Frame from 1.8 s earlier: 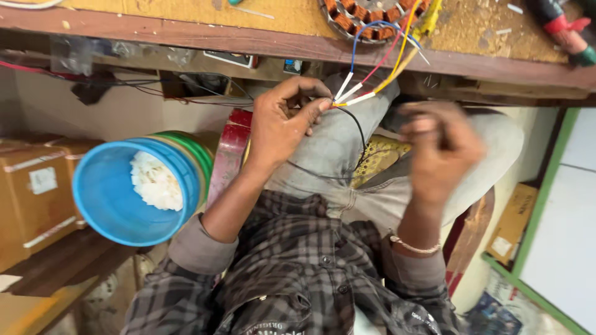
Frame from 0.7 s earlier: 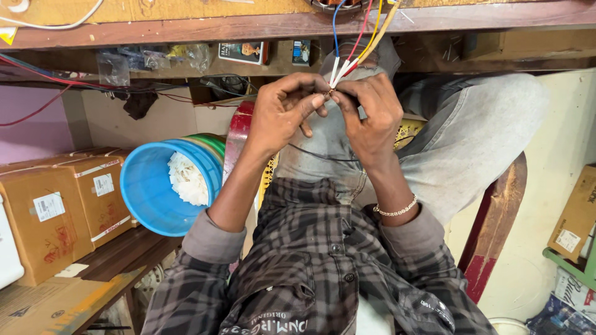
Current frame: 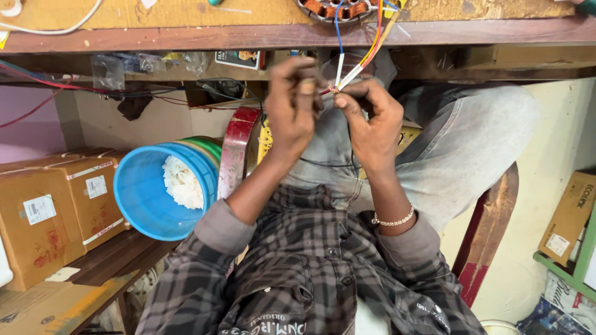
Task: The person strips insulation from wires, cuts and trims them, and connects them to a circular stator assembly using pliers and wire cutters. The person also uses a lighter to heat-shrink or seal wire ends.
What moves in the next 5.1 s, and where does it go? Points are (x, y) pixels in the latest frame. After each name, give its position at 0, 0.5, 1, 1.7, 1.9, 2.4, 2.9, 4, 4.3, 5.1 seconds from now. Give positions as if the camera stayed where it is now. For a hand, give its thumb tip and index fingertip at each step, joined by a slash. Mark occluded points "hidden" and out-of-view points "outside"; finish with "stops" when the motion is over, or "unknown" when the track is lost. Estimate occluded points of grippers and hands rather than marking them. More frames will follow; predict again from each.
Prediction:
circular stator with copper coils: (339, 8) (339, 8) (339, 8) (339, 8) (339, 8) (339, 8) (339, 8) (339, 8) outside outside
blue, red and yellow sleeved lead wires: (358, 54) (357, 55) (364, 59) (358, 58) (358, 59) (348, 59) (342, 58) (335, 8) (335, 8) outside
red test lead with yellow clip: (378, 45) (378, 56) (380, 55) (379, 54) (380, 54) (379, 57) (373, 61) (378, 33) stops
thin black wire: (346, 165) (336, 167) (347, 165) (334, 169) (343, 172) (335, 167) (332, 168) (339, 149) stops
left hand: (309, 78)/(307, 64) (323, 96)/(325, 88) (328, 103)/(312, 71) (316, 98)/(328, 86) (321, 97)/(331, 88) (301, 88)/(304, 90) (308, 85)/(311, 85) (308, 45)/outside (375, 17)/outside (332, 56)/(363, 16)
right hand: (336, 95)/(344, 94) (331, 99)/(340, 93) (342, 94)/(347, 97) (339, 99)/(336, 107) (342, 100)/(331, 110) (324, 102)/(329, 100) (315, 108)/(326, 98) (416, 61)/(404, 64) (449, 27)/(435, 36) (489, 31)/(469, 41)

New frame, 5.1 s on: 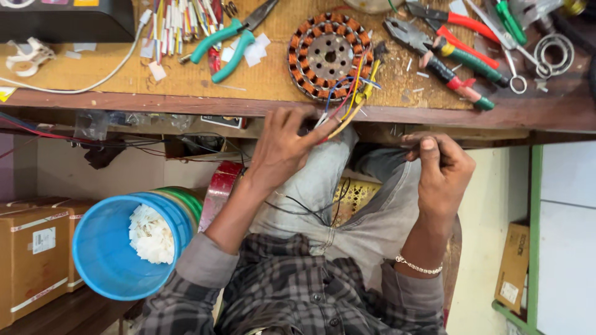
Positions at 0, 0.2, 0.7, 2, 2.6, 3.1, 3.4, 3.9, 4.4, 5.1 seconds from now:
blue, red and yellow sleeved lead wires: (341, 100) (341, 106) (312, 85) (305, 82) (321, 84) (321, 87) (329, 91) (325, 76) (323, 72) (314, 84)
left hand: (310, 141)/(335, 118) (316, 141)/(334, 125) (285, 101)/(273, 80) (299, 98)/(291, 62) (293, 87)/(246, 37) (289, 91)/(237, 32) (307, 104)/(260, 35) (293, 78)/(212, 15) (287, 78)/(199, 13) (257, 81)/(209, 40)
right hand: (426, 137)/(413, 140) (433, 140)/(420, 143) (403, 38)/(397, 24) (308, 89)/(308, 81) (323, 84)/(324, 75) (355, 82)/(360, 77) (319, 109)/(319, 87) (346, 70)/(357, 58) (339, 75)/(352, 67) (362, 81)/(365, 69)

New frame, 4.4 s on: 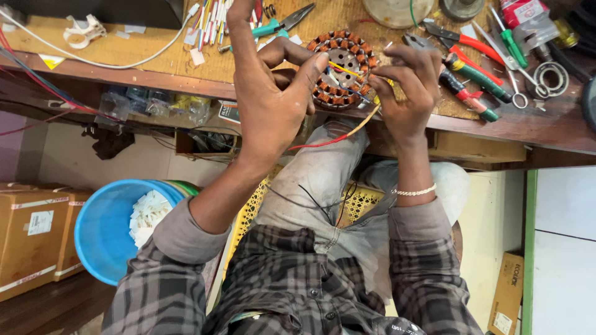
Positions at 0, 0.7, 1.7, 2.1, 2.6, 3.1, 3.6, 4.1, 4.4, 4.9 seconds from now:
circular stator with copper coils: (341, 69) (341, 69) (341, 69) (342, 58) (340, 58) (336, 62) (338, 57) (336, 53) (333, 59) (333, 59)
blue, red and yellow sleeved lead wires: (343, 73) (332, 85) (332, 85) (338, 78) (337, 76) (336, 84) (333, 88) (333, 88) (328, 95) (331, 95)
left hand: (322, 59)/outside (290, 64)/(259, 16) (324, 100)/(352, 50) (345, 82)/(347, 56) (342, 85)/(348, 74) (329, 90)/(336, 66) (338, 73)/(345, 62) (342, 76)/(347, 60) (335, 79)/(339, 62) (333, 76)/(334, 60)
right hand: (362, 71)/(375, 64) (383, 78)/(385, 69) (425, 44)/(425, 45) (433, 46)/(430, 43) (436, 52)/(431, 49) (360, 82)/(359, 67) (352, 79)/(352, 70) (358, 78)/(352, 64) (350, 80)/(360, 68) (356, 85)/(357, 76)

